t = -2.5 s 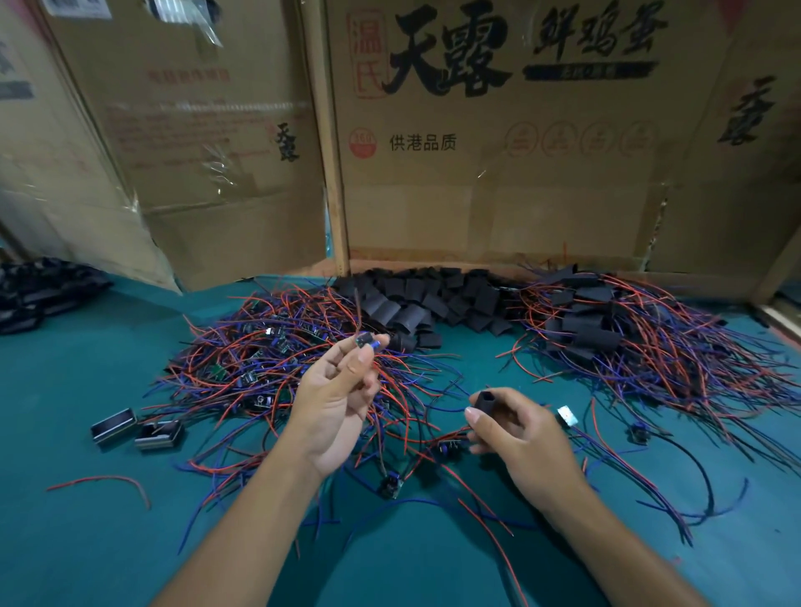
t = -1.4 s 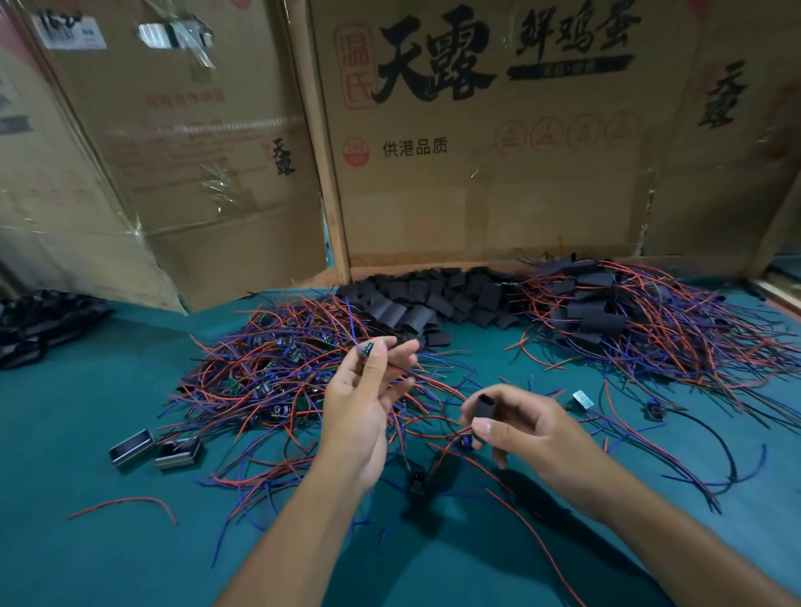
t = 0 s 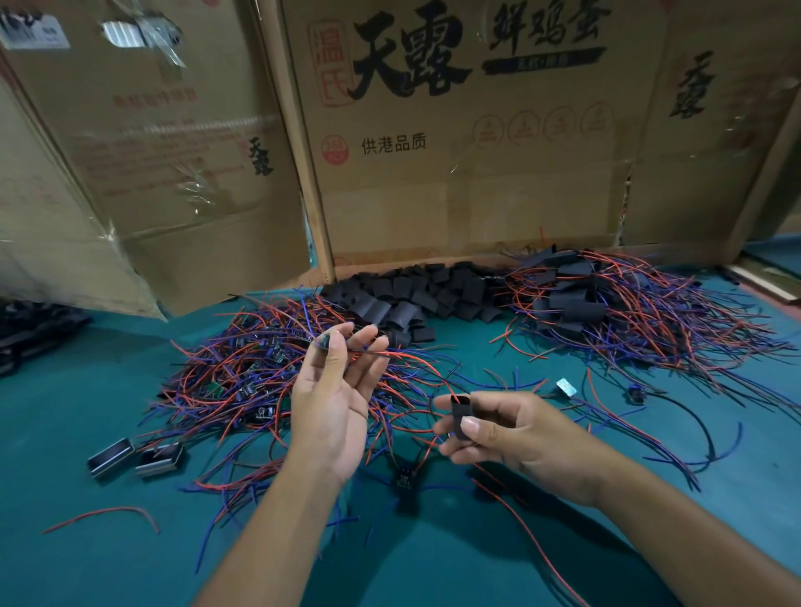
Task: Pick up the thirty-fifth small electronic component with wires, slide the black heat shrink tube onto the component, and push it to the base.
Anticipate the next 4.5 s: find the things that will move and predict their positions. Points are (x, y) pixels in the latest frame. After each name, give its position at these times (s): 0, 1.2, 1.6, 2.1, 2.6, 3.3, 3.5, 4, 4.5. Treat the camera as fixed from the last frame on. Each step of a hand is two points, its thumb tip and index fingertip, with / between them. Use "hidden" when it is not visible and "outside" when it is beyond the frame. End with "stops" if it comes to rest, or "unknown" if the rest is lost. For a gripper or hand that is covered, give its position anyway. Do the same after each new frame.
small circuit board with red and blue wires: (325, 342) (440, 382) (457, 381) (459, 392) (455, 401) (465, 388) (489, 349) hidden hidden
black heat shrink tube: (462, 414) (476, 392) (480, 391) (475, 393) (469, 402) (474, 389) (494, 351) hidden hidden
left hand: (337, 335)/(352, 327) (473, 395)/(468, 374) (446, 379)/(441, 380) (458, 392)/(443, 402) (460, 402)/(445, 411) (456, 394)/(448, 383) (457, 407)/(441, 346) (444, 396)/(441, 372) (432, 397)/(432, 380)
right hand: (463, 422)/(437, 405) (452, 410)/(449, 390) (464, 406)/(457, 371) (466, 410)/(460, 374) (461, 416)/(453, 390) (476, 403)/(464, 384) (489, 357)/(482, 340) (538, 226)/(545, 203) (392, 325)/(409, 328)

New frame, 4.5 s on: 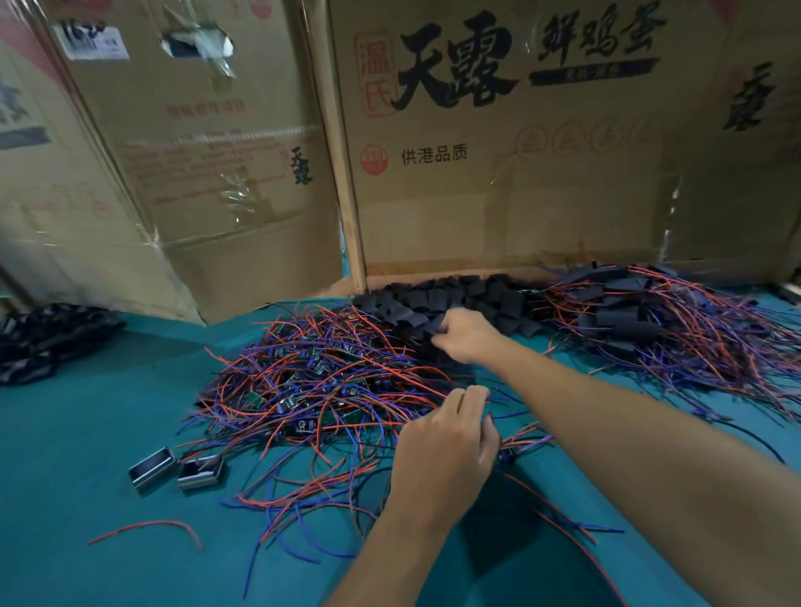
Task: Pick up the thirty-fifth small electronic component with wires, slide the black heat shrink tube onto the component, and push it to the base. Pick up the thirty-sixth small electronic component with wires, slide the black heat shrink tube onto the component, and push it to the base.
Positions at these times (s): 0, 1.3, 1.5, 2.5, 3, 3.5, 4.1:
black heat shrink tube: (438, 327) (533, 454) (535, 440) (543, 428) (544, 431) (548, 430) (542, 427)
small circuit board with red and blue wires: hidden hidden hidden hidden (336, 302) (357, 275) (422, 373)
left hand: (488, 417)/(486, 399) (559, 469)/(562, 424) (562, 450)/(543, 438) (307, 360)/(322, 346) (333, 306)/(332, 292) (374, 283)/(365, 277) (423, 363)/(449, 345)
right hand: (432, 338)/(450, 342) (533, 434)/(507, 429) (542, 428)/(505, 427) (530, 450)/(532, 427) (531, 452)/(534, 430) (537, 448)/(533, 420) (530, 446)/(528, 423)

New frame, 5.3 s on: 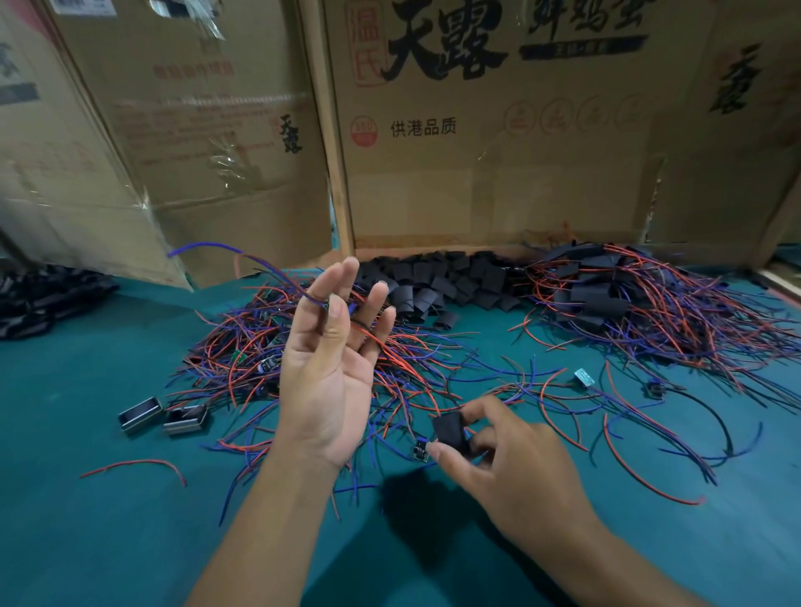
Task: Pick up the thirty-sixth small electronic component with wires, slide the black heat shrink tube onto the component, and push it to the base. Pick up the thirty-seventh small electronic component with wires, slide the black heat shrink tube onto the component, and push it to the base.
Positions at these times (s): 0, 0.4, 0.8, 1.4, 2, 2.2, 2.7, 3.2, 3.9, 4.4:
black heat shrink tube: (451, 431) (463, 418) (477, 404) (497, 375) (500, 370) (500, 376) (559, 260) hidden hidden hidden
small circuit board with red and blue wires: (335, 313) (341, 312) (375, 324) (471, 361) (486, 366) (489, 371) (555, 259) hidden hidden hidden
black heat shrink tube: hidden hidden hidden hidden hidden hidden hidden (422, 292) (469, 366) (529, 348)
left hand: (344, 304)/(348, 273) (350, 305)/(355, 276) (385, 317)/(396, 291) (460, 354)/(476, 339) (474, 360)/(485, 359) (476, 360)/(492, 369) (444, 365)/(445, 370) (433, 375)/(429, 388) (475, 393)/(459, 377) (278, 356)/(271, 348)
right hand: (427, 449)/(460, 428) (437, 428)/(472, 411) (458, 428)/(482, 401) (479, 395)/(482, 359) (487, 381)/(481, 361) (487, 383)/(476, 368) (553, 269)/(565, 265) (419, 287)/(440, 299) (465, 372)/(478, 358) (528, 354)/(515, 337)

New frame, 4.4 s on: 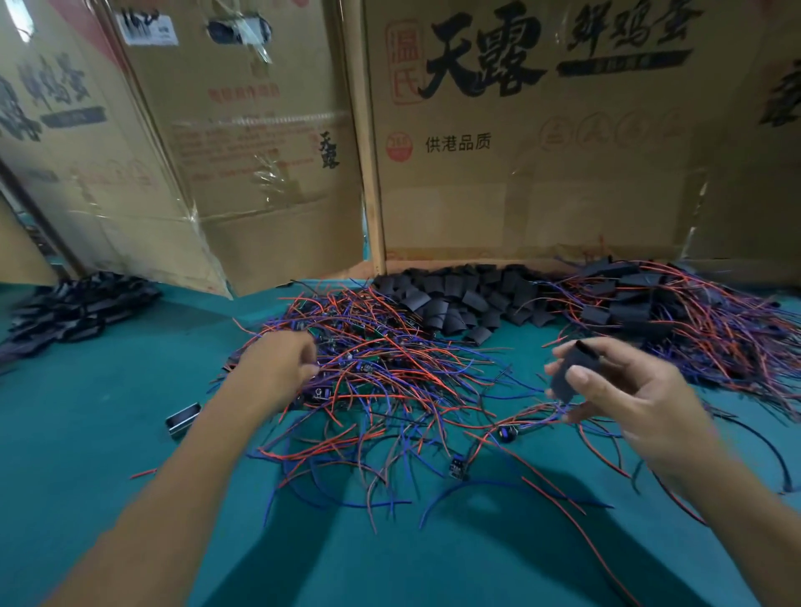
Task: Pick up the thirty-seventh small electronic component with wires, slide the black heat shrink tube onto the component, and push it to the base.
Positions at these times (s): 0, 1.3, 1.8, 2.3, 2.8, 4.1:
black heat shrink tube: (573, 372) (554, 392) (523, 420) (519, 419) (530, 411) (530, 393)
small circuit board with red and blue wires: (314, 368) (402, 335) (364, 318) (373, 321) (388, 324) (512, 378)
left hand: (315, 367)/(309, 360) (404, 316)/(421, 318) (367, 306)/(384, 299) (376, 309)/(391, 301) (390, 314)/(408, 308) (519, 377)/(531, 361)
right hand: (572, 378)/(558, 359) (529, 414)/(546, 393) (490, 436)/(532, 427) (487, 431)/(536, 437) (498, 420)/(536, 423) (515, 412)/(523, 364)

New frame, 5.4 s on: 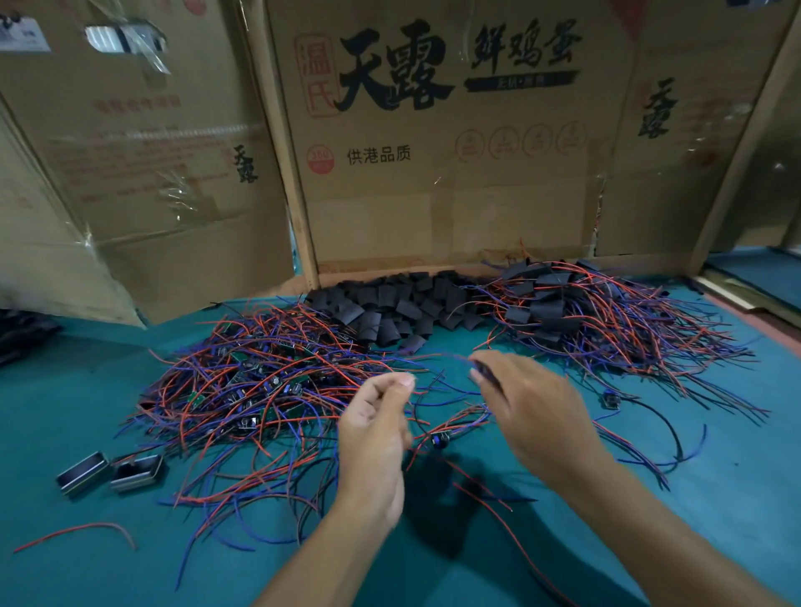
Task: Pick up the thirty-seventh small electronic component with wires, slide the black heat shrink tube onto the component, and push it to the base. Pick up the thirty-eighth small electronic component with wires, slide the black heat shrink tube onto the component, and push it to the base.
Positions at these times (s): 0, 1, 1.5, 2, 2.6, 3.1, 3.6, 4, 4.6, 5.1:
black heat shrink tube: (486, 373) (544, 259) stops
black heat shrink tube: hidden (411, 339) (451, 427) (458, 413) (473, 417) (493, 405) (493, 405) (444, 422) (461, 406) (447, 427)
small circuit board with red and blue wires: hidden hidden hidden hidden (272, 381) (281, 380) (297, 345) (417, 369) (334, 342) (295, 334)
left hand: (407, 381)/(412, 384) (446, 436)/(426, 445) (469, 434)/(447, 415) (465, 440)/(457, 430) (265, 389)/(261, 387) (286, 379)/(276, 374) (307, 353)/(295, 343) (447, 385)/(427, 385) (354, 344)/(354, 342) (315, 331)/(312, 334)
right hand: (472, 375)/(473, 368) (400, 337)/(424, 343) (453, 413)/(467, 428) (446, 418)/(438, 417) (479, 411)/(456, 401) (488, 404)/(478, 399) (487, 400)/(474, 394) (449, 414)/(422, 404) (448, 425)/(452, 415) (425, 442)/(443, 430)

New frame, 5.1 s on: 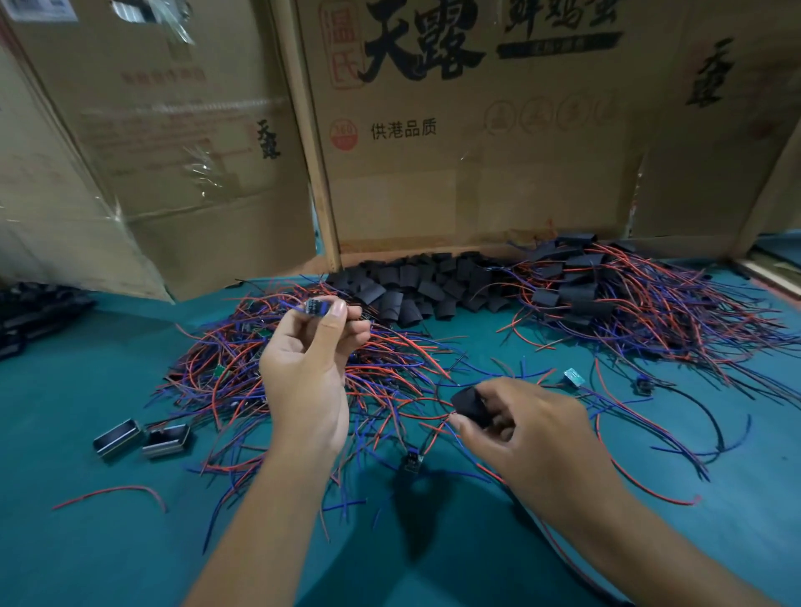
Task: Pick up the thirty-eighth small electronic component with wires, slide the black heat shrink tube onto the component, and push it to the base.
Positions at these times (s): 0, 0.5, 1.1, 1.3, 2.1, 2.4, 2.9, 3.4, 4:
black heat shrink tube: (472, 407) (476, 408) (489, 381) (489, 378) (484, 380) (486, 385) (476, 387) (477, 405) (593, 199)
small circuit board with red and blue wires: (318, 307) (335, 309) (438, 353) (459, 365) (457, 369) (467, 377) (466, 385) (467, 402) (589, 199)
left hand: (338, 304)/(336, 307) (357, 311)/(356, 309) (431, 346)/(455, 346) (450, 358)/(463, 356) (439, 358)/(436, 379) (459, 368)/(453, 387) (469, 385)/(450, 402) (467, 400)/(456, 401) (472, 403)/(447, 417)
right hand: (449, 420)/(468, 409) (452, 414)/(479, 415) (480, 396)/(486, 373) (483, 394)/(484, 366) (481, 394)/(485, 365) (479, 397)/(478, 374) (477, 405)/(470, 363) (483, 422)/(465, 378) (605, 215)/(594, 206)

